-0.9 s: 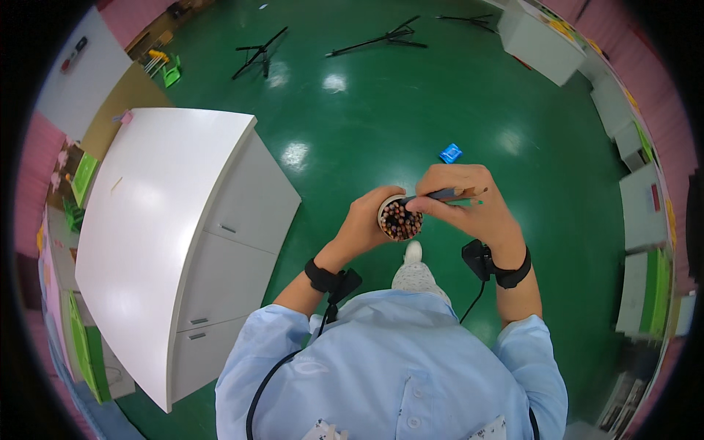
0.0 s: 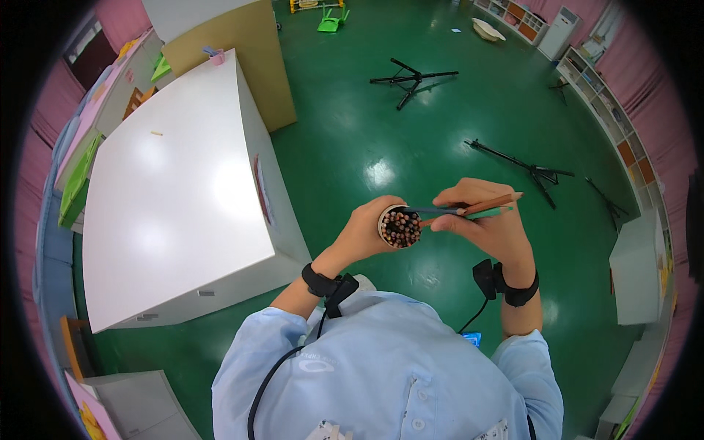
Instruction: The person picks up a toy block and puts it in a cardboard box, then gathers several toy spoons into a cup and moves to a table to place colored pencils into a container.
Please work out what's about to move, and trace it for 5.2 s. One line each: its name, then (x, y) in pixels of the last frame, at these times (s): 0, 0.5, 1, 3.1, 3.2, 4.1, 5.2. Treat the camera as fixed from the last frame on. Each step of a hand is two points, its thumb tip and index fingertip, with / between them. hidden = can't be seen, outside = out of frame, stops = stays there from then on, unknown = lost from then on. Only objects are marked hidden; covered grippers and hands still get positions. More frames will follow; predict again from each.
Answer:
round container of colored pencils: (399, 225) (397, 108) (361, 62) (209, 67) (209, 68) (202, 79) (184, 138)
small bunch of colored pencils: (464, 210) (431, 67) (384, 18) (207, 29) (206, 30) hidden hidden
left hand: (405, 242)/(405, 206) (405, 118)/(395, 95) (369, 68)/(356, 52) (216, 66)/(200, 67) (216, 66)/(200, 67) (213, 71)/(199, 80) (191, 130)/(176, 141)
right hand: (433, 226)/(441, 210) (410, 75)/(408, 68) (372, 24)/(373, 22) (201, 36)/(203, 36) (201, 37)/(202, 37) (216, 40)/(217, 40) (178, 138)/(164, 149)

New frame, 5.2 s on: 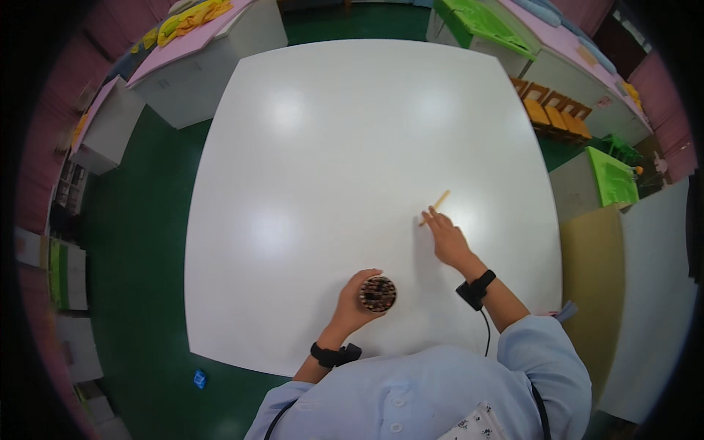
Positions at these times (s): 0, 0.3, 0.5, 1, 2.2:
round container of colored pencils: (377, 294) (386, 290) (387, 290) (415, 283) hidden
yellow pencil: (436, 207) (433, 227) (456, 237) (456, 306) hidden
left hand: (389, 307)/(381, 276) (399, 306)/(377, 272) (399, 305)/(391, 272) (428, 296)/(412, 256) (504, 297)/(505, 262)
right hand: (439, 239)/(425, 213) (441, 232)/(439, 229) (457, 233)/(462, 217) (436, 283)/(434, 259) (512, 301)/(520, 293)

